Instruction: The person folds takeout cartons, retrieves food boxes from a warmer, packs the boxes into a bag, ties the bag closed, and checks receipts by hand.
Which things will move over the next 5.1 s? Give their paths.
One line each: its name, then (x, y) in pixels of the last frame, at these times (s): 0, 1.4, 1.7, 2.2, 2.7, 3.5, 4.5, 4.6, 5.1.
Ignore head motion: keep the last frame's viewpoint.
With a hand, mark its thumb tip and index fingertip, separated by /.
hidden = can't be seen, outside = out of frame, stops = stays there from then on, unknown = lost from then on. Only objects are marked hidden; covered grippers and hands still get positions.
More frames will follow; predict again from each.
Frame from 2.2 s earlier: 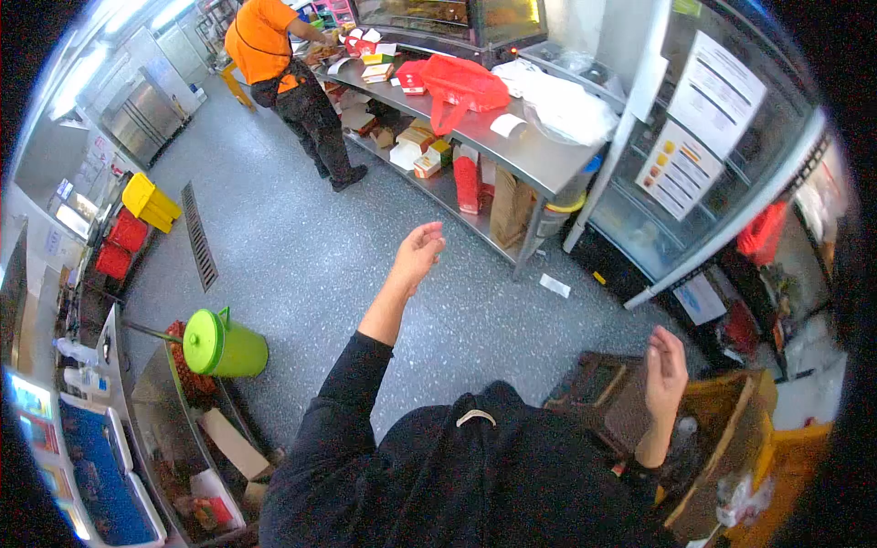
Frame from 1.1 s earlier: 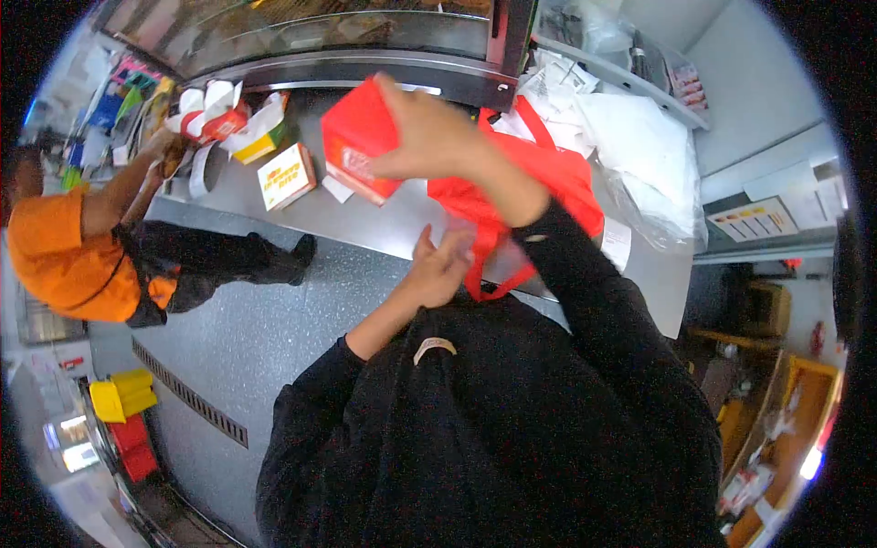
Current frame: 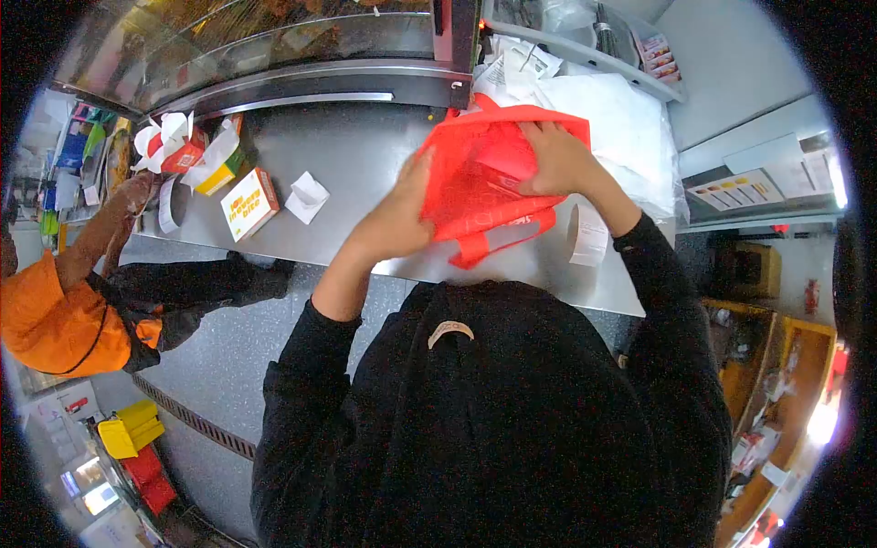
red takeout carton: (502, 158) (411, 151) hidden hidden hidden hidden hidden hidden hidden
red fabric tote bag: (486, 192) (401, 155) (412, 160) (474, 167) (497, 184) (502, 167) stops
white food box with orange side: (249, 204) (253, 198) (271, 165) (528, 158) (534, 161) (516, 152) stops
red takeout carton of fried chicken: (182, 145) (182, 145) (182, 145) (182, 145) (182, 145) (179, 147) (341, 186) stops
left hand: (428, 216)/(436, 149) (258, 230)/(239, 178) (257, 217)/(259, 129) (506, 200)/(524, 122) (516, 204)/(538, 123) (162, 158)/(170, 163) (292, 193)/(309, 178) (302, 178)/(306, 156) (335, 173)/(330, 150)
right hand: (526, 186)/(516, 116) (277, 238)/(255, 206) (426, 149)/(429, 122) (558, 197)/(559, 164) (554, 225)/(566, 167) (192, 126)/(208, 120) (374, 181)/(383, 163) (357, 183)/(375, 160) (351, 216)/(360, 172)

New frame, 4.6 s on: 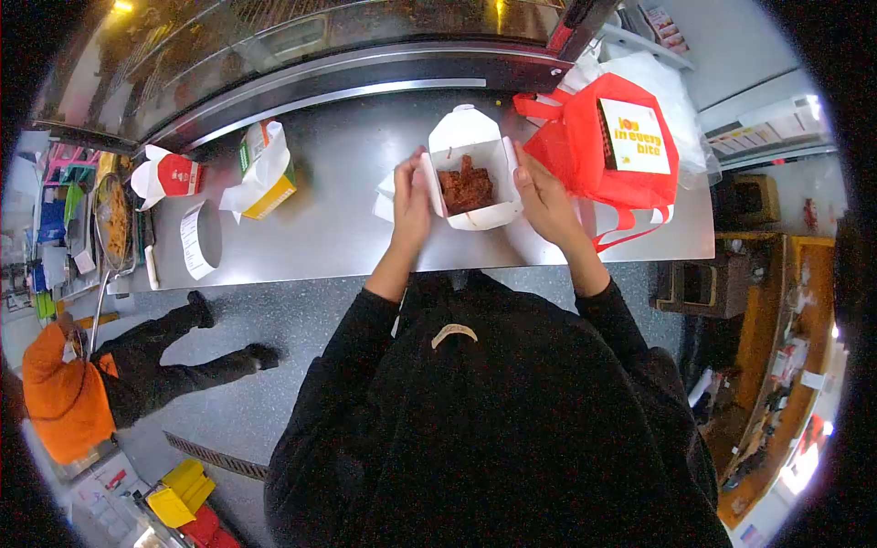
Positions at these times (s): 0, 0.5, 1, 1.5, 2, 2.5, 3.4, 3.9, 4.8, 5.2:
red takeout carton of fried chicken: (470, 181) (473, 176) (489, 185) (493, 185) (494, 184) (493, 184) (496, 186) stops
left hand: (421, 176)/(413, 151) (462, 166)/(448, 142) (493, 226)/(497, 203) (491, 202)/(482, 170) (493, 201)/(486, 172) (487, 187)/(482, 173) (490, 185)/(488, 173) (490, 177)/(487, 169) (491, 179)/(487, 168) (492, 165)/(480, 151)
right hand: (516, 175)/(515, 150) (510, 210)/(502, 163) (509, 198)/(510, 170) (515, 194)/(507, 159) (515, 188)/(508, 162) (515, 192)/(509, 163) (518, 185)/(511, 162) (519, 191)/(509, 166) (510, 188)/(507, 170) (510, 174)/(512, 174)

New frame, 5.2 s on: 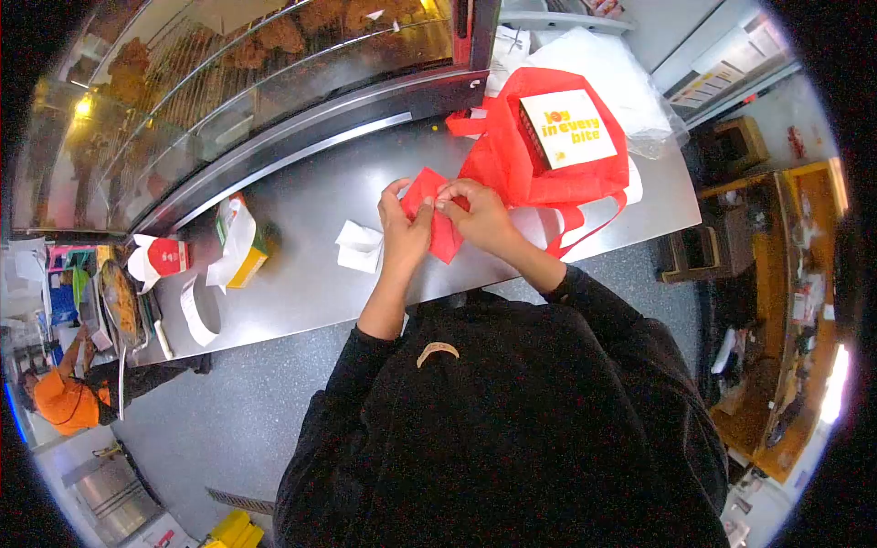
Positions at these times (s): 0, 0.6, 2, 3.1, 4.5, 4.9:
red fabric tote bag: (548, 144) (548, 144) (547, 170) (512, 140) (470, 144) (470, 144)
red takeout carton of fried chicken: (433, 214) (435, 214) (512, 108) (481, 158) hidden hidden
sliding glass warmer door: (349, 48) (349, 48) (349, 48) (349, 48) (143, 78) (146, 91)
left hand: (425, 199)/(412, 187) (429, 204)/(428, 190) (480, 158)/(481, 136) (457, 154)/(433, 108) (210, 31)/(180, 15) (197, 87)/(175, 64)
right hand: (441, 205)/(444, 203) (448, 204)/(446, 204) (532, 118)/(579, 76) (494, 167)/(485, 144) outside outside

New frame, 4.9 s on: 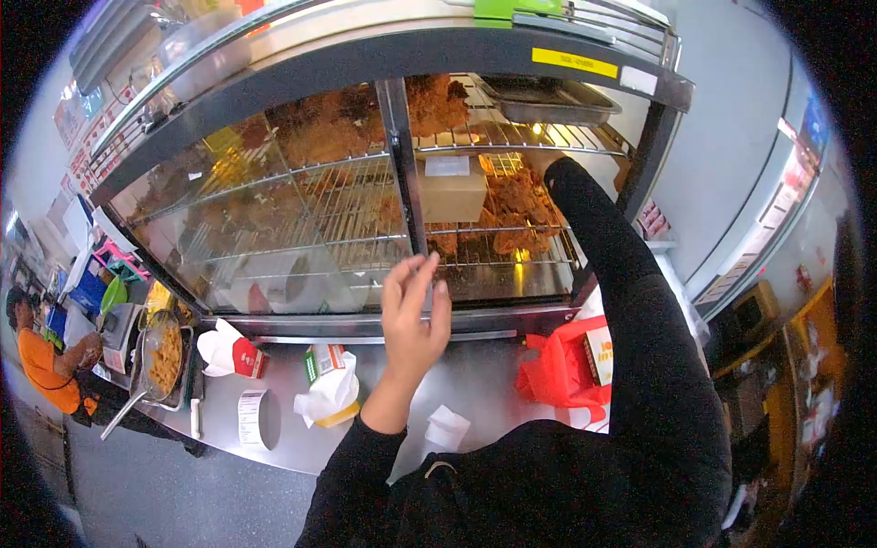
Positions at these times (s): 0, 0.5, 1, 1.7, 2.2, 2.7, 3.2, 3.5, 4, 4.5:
red fabric tote bag: (562, 367) (562, 367) (562, 367) (585, 374) (579, 375) (577, 369) (561, 368) (566, 369) (571, 365) (568, 362)
white food box with green side: hidden hidden hidden (584, 308) (575, 361) (572, 358) (561, 361) (558, 356) (560, 364) (552, 361)
left hand: (440, 287)/(434, 259) (498, 244)/(485, 197) (501, 244)/(487, 196) (573, 369)/(541, 346) (543, 374)/(540, 344) (534, 342)/(529, 327) (512, 331)/(506, 327) (524, 322)/(517, 320) (539, 360)/(520, 345) (529, 367)/(512, 355)
right hand: (504, 169)/(497, 156) (485, 165)/(494, 166) (496, 161)/(517, 176) (601, 338)/(604, 271) (593, 391)/(583, 340) (591, 385)/(569, 339) (580, 389)/(555, 342) (576, 386)/(553, 338) (572, 392)/(553, 347) (576, 382)/(571, 339)

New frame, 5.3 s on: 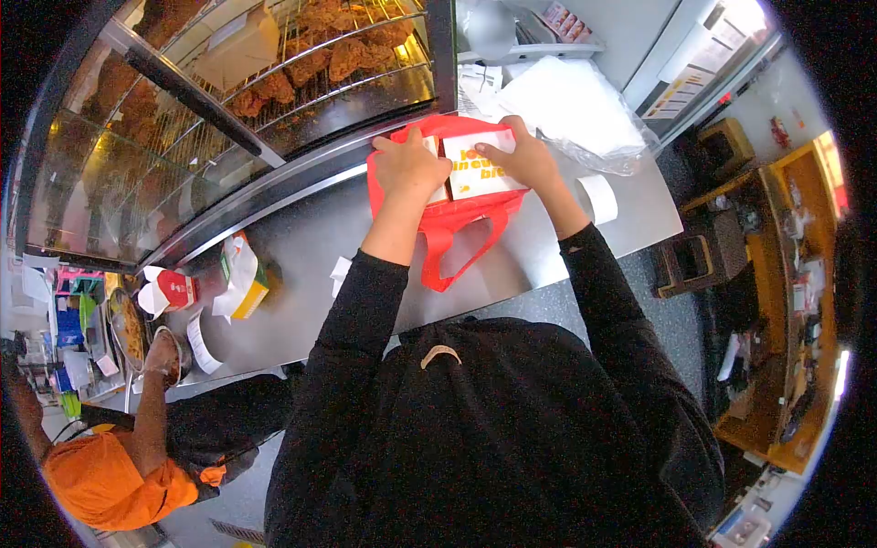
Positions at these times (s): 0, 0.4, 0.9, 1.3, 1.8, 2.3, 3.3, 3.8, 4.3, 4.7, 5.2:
red fabric tote bag: (449, 178) (455, 177) (456, 152) (475, 156) (465, 143) (437, 180) (456, 181) stops
white food box with orange side: (482, 164) (480, 165) (468, 146) (470, 163) hidden hidden hidden (484, 162) (484, 162) (484, 162) hidden
white food box with green side: (428, 171) (420, 174) (401, 159) (419, 169) hidden hidden hidden (422, 187) (422, 187) (422, 187) hidden
sliding glass warmer door: (148, 137) (148, 137) (148, 137) (148, 137) (148, 137) (187, 177) (276, 96) (272, 44) outside stops
bunch of clear plastic gloves: hidden hidden hidden hidden hidden hidden hidden hidden outside (466, 12) outside
left hand: (447, 162)/(414, 131) (424, 157)/(383, 126) (357, 138)/(354, 132) (357, 139)/(353, 138) (357, 183)/(342, 170) (338, 213)/(328, 193) (261, 233)/(264, 220) (260, 212)/(254, 184) (559, 63)/(544, 33) (555, 18)/(547, 8) outside
right hand: (481, 149)/(506, 125) (502, 143)/(510, 152) (542, 107)/(542, 87) (536, 113)/(533, 98) (556, 135)/(538, 93) (219, 78)/(203, 66) outside outside outside (489, 24)/(489, 26) outside

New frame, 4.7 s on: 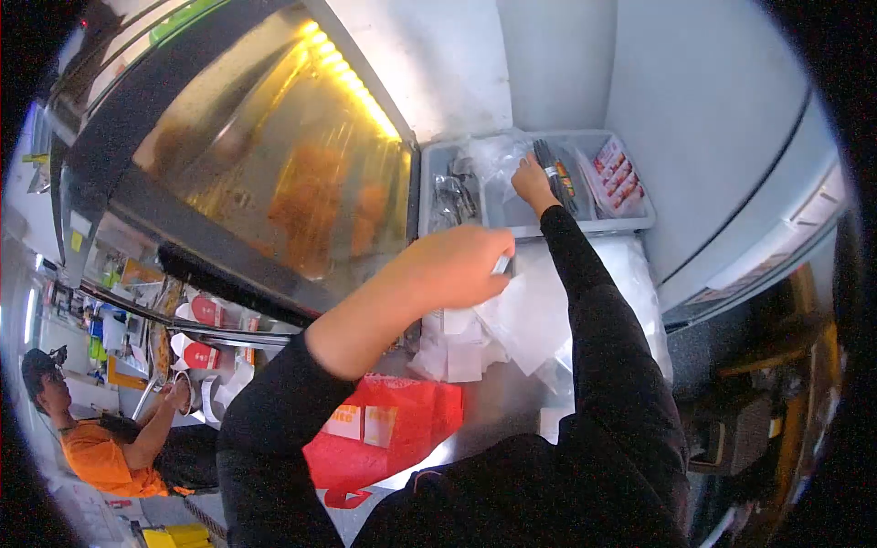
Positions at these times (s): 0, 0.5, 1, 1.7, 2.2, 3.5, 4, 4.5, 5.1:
bunch of clear plastic gloves: (496, 158) (503, 163) (460, 143) (438, 146) (438, 149) (519, 142) (529, 185) (537, 194) (534, 184)
clear plastic glove: hidden hidden (498, 164) (499, 165) (486, 150) (566, 149) hidden hidden (616, 163)
left hand: (505, 281)/(507, 252) (499, 147)/(488, 123) (450, 118)/(439, 121) (426, 135)/(420, 128) (427, 143)/(419, 142) (511, 98)/(502, 77) (531, 124)/(530, 114) (543, 138)/(540, 131) (518, 126)/(513, 129)
right hand: (519, 178)/(520, 179) (502, 142)/(492, 135) (517, 176)/(508, 170) (482, 144)/(479, 146) (505, 149)/(502, 149) (561, 142)/(562, 125) (569, 132)/(557, 122) (585, 138)/(581, 136) (618, 133)/(617, 119)

